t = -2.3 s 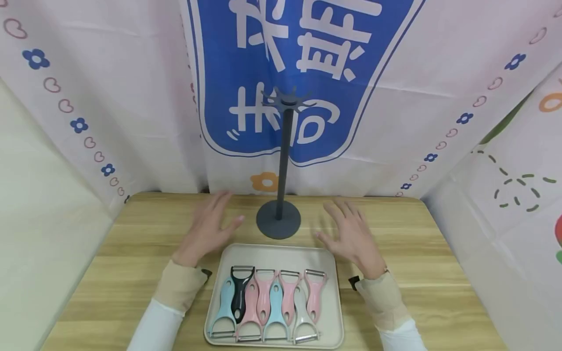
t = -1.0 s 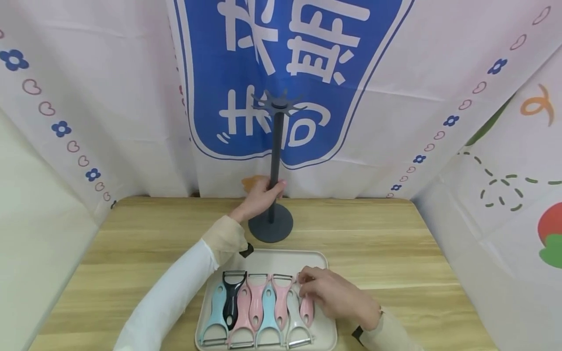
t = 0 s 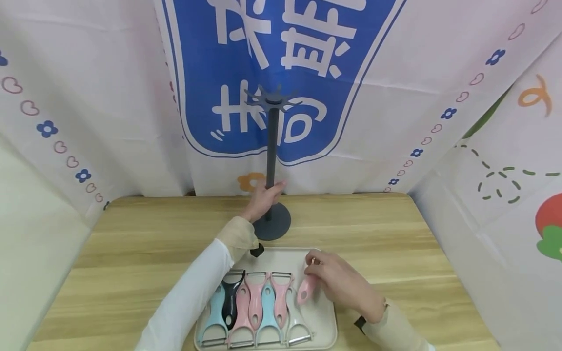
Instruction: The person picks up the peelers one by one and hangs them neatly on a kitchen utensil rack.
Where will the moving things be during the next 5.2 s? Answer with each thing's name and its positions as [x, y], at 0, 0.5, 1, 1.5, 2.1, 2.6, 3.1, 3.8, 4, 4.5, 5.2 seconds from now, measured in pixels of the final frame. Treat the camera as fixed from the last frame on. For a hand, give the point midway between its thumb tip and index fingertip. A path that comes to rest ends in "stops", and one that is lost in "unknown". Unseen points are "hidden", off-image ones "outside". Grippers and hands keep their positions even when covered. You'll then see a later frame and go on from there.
pink peeler: [308, 283] [306, 251] [302, 221] [305, 190] [302, 162] [303, 143] [297, 133] [289, 130] [286, 132] stops
right hand: [301, 275] [303, 252] [298, 226] [298, 195] [292, 165] [292, 145] [288, 134] [279, 130] stops

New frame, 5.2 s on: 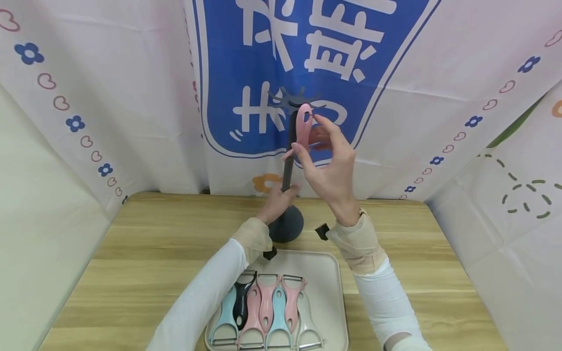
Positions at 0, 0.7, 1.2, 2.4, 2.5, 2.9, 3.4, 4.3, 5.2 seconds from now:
white peeler: [306, 321] [306, 321] [306, 321] [306, 321] [304, 323] [306, 317] [308, 315] [317, 296] [319, 250]
right hand: [296, 131] [302, 161] [296, 211] [296, 309] [297, 311] [297, 313] [299, 311] [308, 293] [310, 245]

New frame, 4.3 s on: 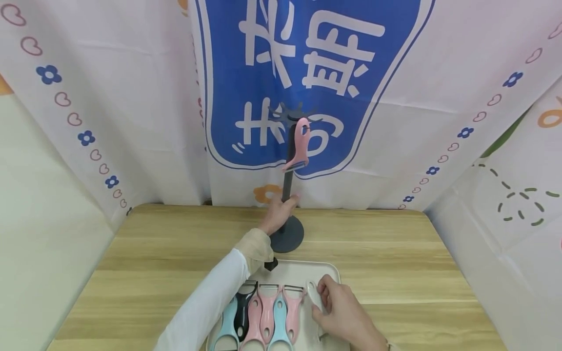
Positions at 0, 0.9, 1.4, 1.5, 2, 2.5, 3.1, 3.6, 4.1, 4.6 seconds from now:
white peeler: [317, 301] [318, 255] [328, 227] [329, 220] [338, 193] [336, 161] [334, 140] [325, 136] [320, 133] [318, 135]
right hand: [308, 301] [310, 253] [319, 226] [321, 220] [330, 192] [330, 164] [328, 144] [319, 141] [314, 140] [312, 141]

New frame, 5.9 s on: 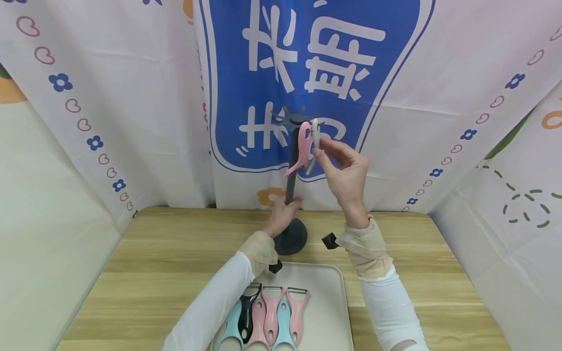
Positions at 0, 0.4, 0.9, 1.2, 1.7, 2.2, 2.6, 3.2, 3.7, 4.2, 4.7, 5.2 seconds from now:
pink peeler: [297, 309] [297, 309] [297, 309] [297, 309] [297, 309] [297, 309] [296, 315] [299, 316] [300, 315] [303, 306] [298, 292] [305, 251]
right hand: [310, 147] [309, 149] [312, 162] [316, 189] [299, 244] [286, 302] [287, 310] [290, 311] [294, 310] [295, 300] [292, 292] [297, 254]

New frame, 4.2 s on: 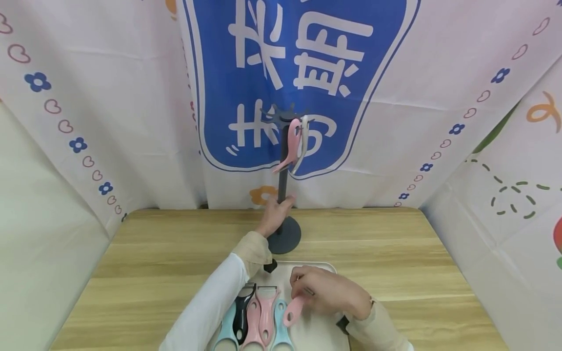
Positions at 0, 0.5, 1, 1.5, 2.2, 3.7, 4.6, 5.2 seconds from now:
pink peeler: [297, 305] [292, 292] [297, 250] [306, 205] [325, 147] [310, 126] [308, 135] [307, 139]
right hand: [289, 300] [286, 291] [290, 253] [299, 209] [318, 152] [306, 129] [301, 133] [304, 137]

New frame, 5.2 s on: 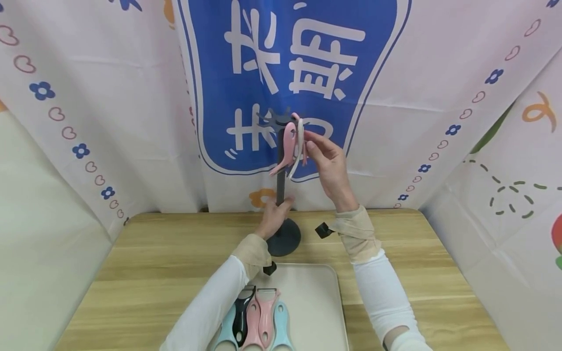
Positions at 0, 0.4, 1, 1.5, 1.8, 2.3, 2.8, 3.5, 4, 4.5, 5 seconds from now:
light blue peeler: [281, 331] [281, 331] [281, 331] [281, 331] [281, 331] [279, 325] [283, 322] [287, 317] [290, 306] [293, 282] [306, 245]
right hand: [300, 139] [301, 168] [290, 234] [280, 285] [266, 317] [267, 319] [271, 318] [280, 317] [280, 308] [282, 284] [293, 247]

